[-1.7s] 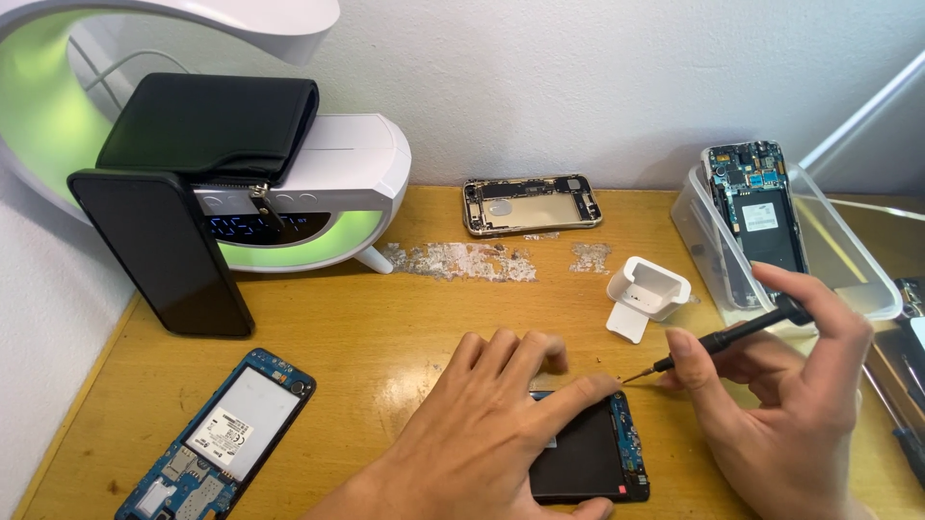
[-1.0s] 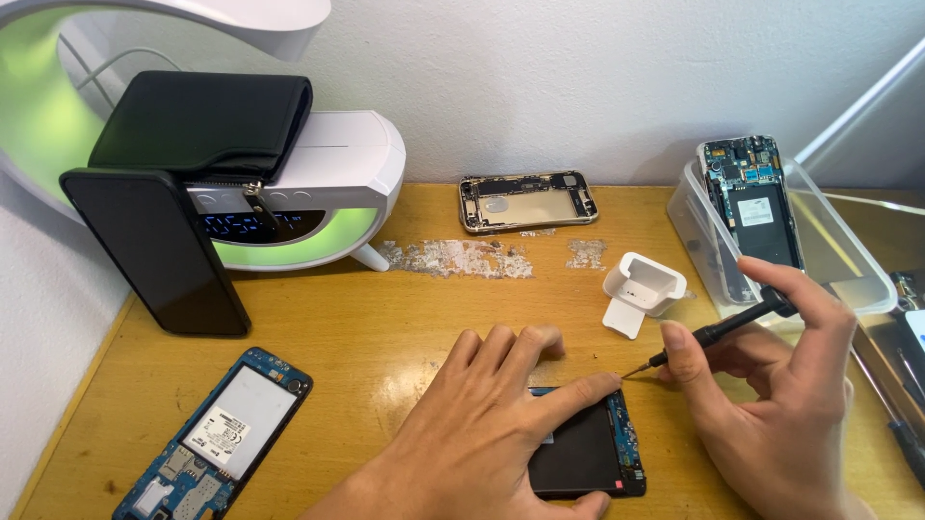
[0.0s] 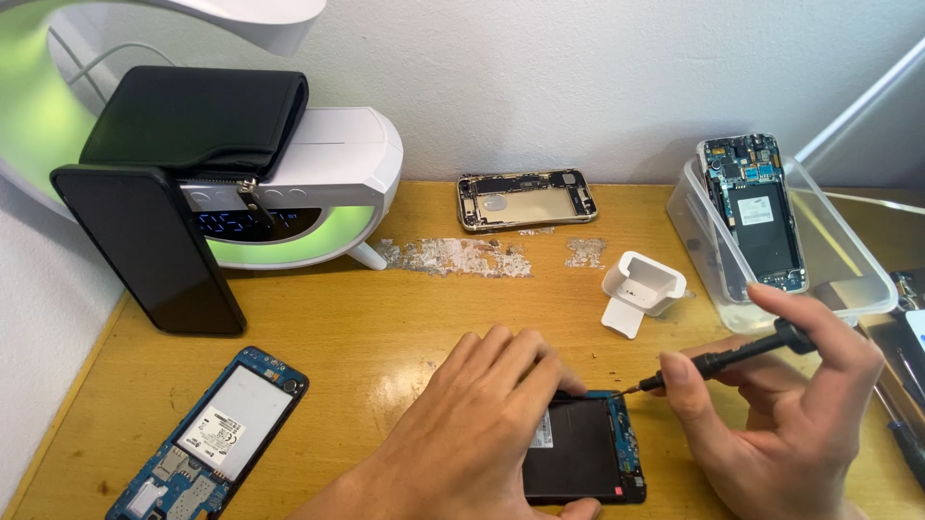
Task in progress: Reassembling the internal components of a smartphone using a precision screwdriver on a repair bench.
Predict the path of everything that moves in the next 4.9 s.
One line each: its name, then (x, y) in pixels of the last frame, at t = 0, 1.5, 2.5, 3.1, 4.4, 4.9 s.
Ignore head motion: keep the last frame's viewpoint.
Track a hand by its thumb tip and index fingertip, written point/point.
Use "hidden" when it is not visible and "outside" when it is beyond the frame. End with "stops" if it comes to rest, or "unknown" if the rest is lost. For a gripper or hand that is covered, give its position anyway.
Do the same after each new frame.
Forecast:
black precision screwdriver: (718, 361) (640, 390) (650, 360) (651, 352) (668, 375) (672, 374)
open smartphone with blue board and black battery bay: (539, 449) (556, 459) (555, 459) (555, 458) (557, 455) (563, 457)
left hand: (597, 512)/(575, 393) (626, 519)/(555, 431) (664, 490)/(630, 471) (658, 499)/(632, 473) (624, 509)/(567, 394) (626, 514)/(571, 395)
right hand: (667, 364)/(762, 299) (595, 390)/(656, 339) (604, 392)/(649, 301) (603, 381)/(650, 296) (626, 399)/(696, 323) (609, 387)/(700, 318)

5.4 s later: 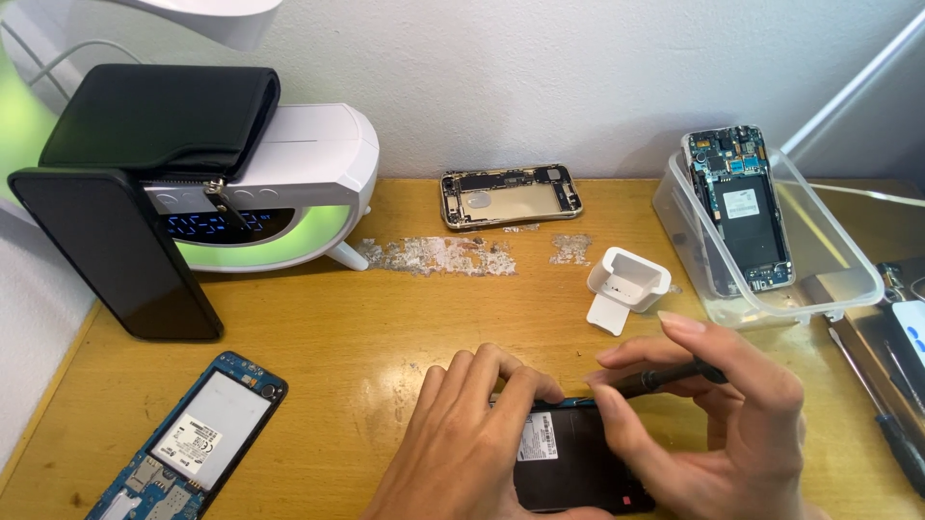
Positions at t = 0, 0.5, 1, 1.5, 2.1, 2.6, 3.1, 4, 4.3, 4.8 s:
black precision screwdriver: (655, 380) (655, 378) (657, 377) (655, 376) (658, 373) (657, 379) (658, 379) (663, 363) (659, 348) (669, 343)
left hand: outside/(554, 400) (606, 515)/(551, 398) (609, 516)/(553, 400) (608, 512)/(552, 398) (605, 509)/(552, 398) outside/(552, 398) outside/(553, 397) outside/(554, 388) outside/(559, 374) outside/(566, 379)
right hand: (605, 390)/(681, 325) (630, 395)/(689, 323) (613, 385)/(688, 325) (608, 389)/(688, 328) (615, 381)/(689, 321) (597, 391)/(698, 325) (610, 394)/(696, 329) (600, 377)/(704, 303) (609, 368)/(693, 287) (619, 359)/(709, 286)

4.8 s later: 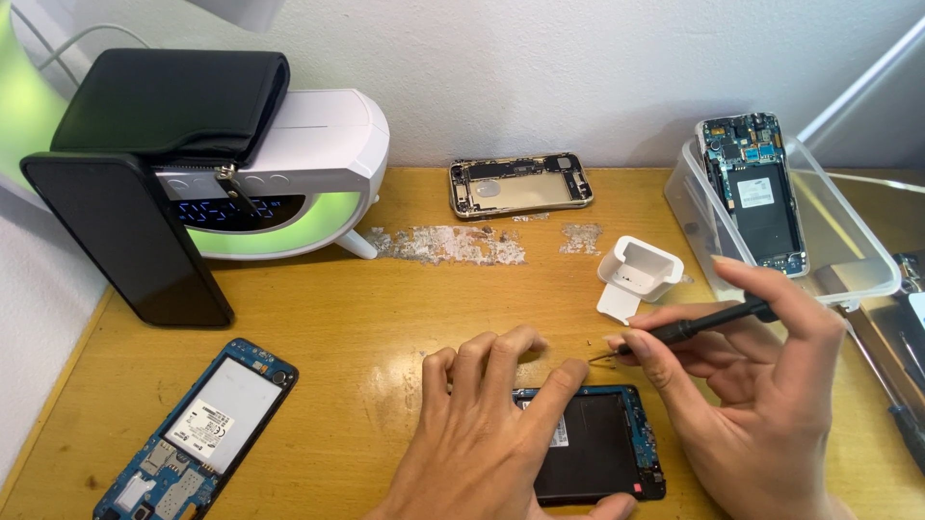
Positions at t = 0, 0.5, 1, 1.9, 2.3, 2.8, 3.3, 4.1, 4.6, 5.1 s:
black precision screwdriver: (682, 329) (682, 329) (679, 324) (703, 342) (661, 381) (666, 381) (635, 393) (628, 399) (635, 392) (637, 392)
open smartphone with blue board and black battery bay: (556, 445) (555, 445) (557, 444) (572, 451) (600, 455) stops
left hand: (628, 511)/(577, 366) (616, 491)/(567, 360) (619, 503)/(578, 368) (611, 514)/(580, 365) (584, 464)/(597, 343) (530, 434)/(599, 351) (557, 454)/(596, 351) (551, 459)/(594, 344) (593, 491)/(593, 343) (598, 497)/(589, 347)
right hand: (631, 346)/(724, 272) (636, 344)/(727, 270) (630, 345)/(713, 266) (641, 351)/(767, 278) (601, 397)/(708, 322) (607, 378)/(702, 321) (562, 370)/(654, 336) (583, 386)/(648, 344) (569, 387)/(653, 334) (583, 396)/(659, 335)

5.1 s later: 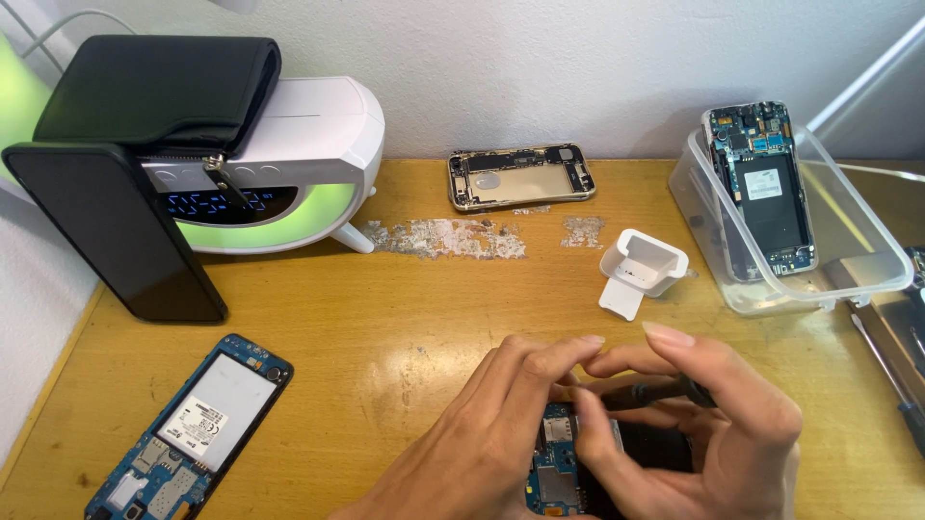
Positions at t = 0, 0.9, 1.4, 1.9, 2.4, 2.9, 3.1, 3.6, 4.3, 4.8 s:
black precision screwdriver: (643, 393) (647, 388) (655, 387) (660, 385) (664, 380) (672, 374) (673, 370) (708, 337) (718, 332) (715, 334)
left hand: (603, 500)/(593, 346) (599, 495)/(593, 349) (602, 494)/(590, 348) (582, 457)/(594, 348) (612, 502)/(596, 351) (579, 433)/(598, 351) (587, 457)/(598, 350) (620, 517)/(582, 361) outside/(609, 366) (609, 503)/(575, 359)
right hand: (587, 396)/(667, 335) (581, 381)/(674, 325) (594, 380)/(680, 336) (596, 387)/(689, 330) (598, 385)/(705, 317) (614, 383)/(712, 309) (603, 374)/(716, 299) (642, 342)/(764, 269) (659, 331)/(776, 264) (651, 336)/(775, 265)

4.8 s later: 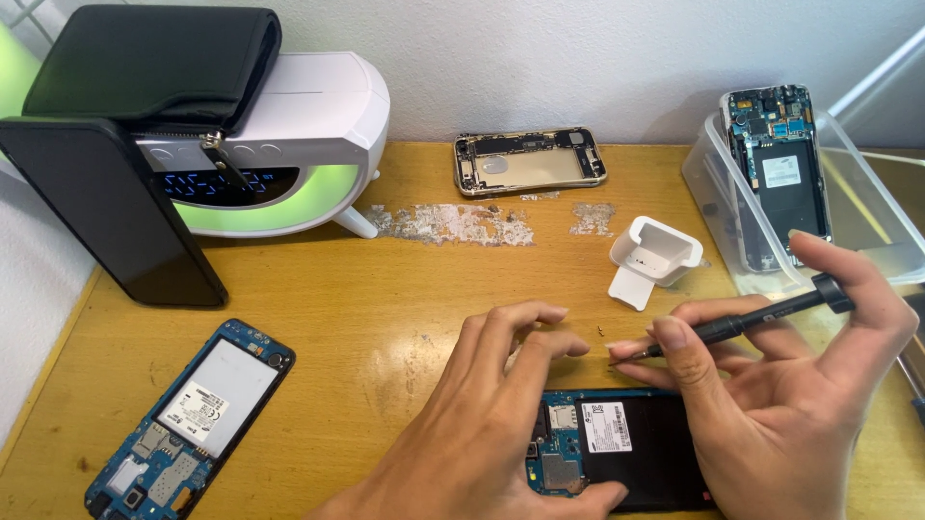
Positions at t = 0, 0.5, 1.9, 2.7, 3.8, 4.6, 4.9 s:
black precision screwdriver: (728, 326) (691, 357) (532, 367) (536, 384) hidden (560, 374) (562, 370)
left hand: (615, 497)/(582, 350) (520, 500)/(520, 380) outside/(508, 384) outside/(521, 382) outside/(517, 379) outside/(513, 389) outside/(513, 395)
right hand: (661, 328)/(794, 255) (580, 346)/(740, 272) (481, 367)/(536, 304) (502, 388)/(537, 337) (488, 389)/(520, 362) (513, 380)/(559, 323) (520, 381)/(573, 312)

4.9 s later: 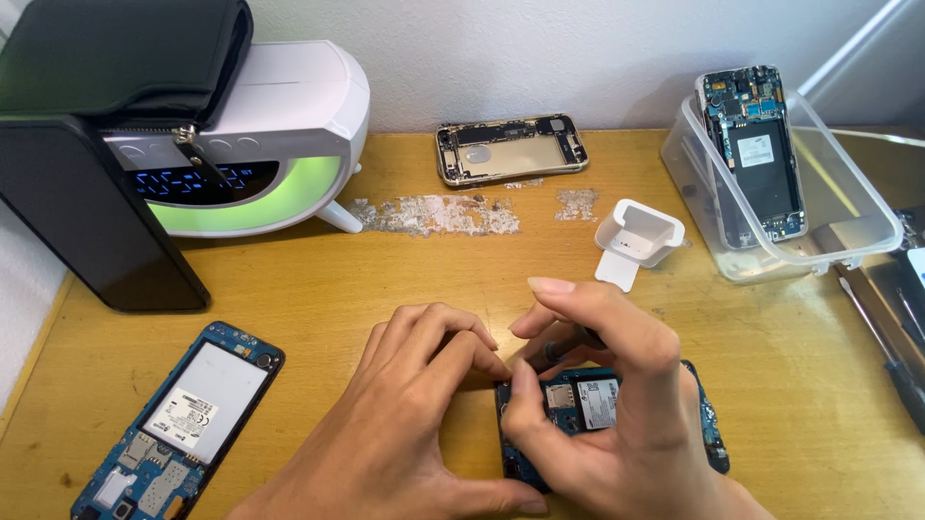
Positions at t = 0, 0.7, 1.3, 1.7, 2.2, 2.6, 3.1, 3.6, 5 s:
black precision screwdriver: (555, 351) (555, 353) (557, 359) (553, 362) (557, 358) (556, 363) (552, 367) (551, 368) (588, 337)
right hand: (513, 365)/(563, 292) (508, 364)/(569, 294) (514, 364)/(563, 306) (508, 370)/(558, 305) (500, 363)/(566, 301) (512, 369)/(560, 308) (504, 368)/(561, 309) (508, 363)/(559, 306) (523, 347)/(616, 267)

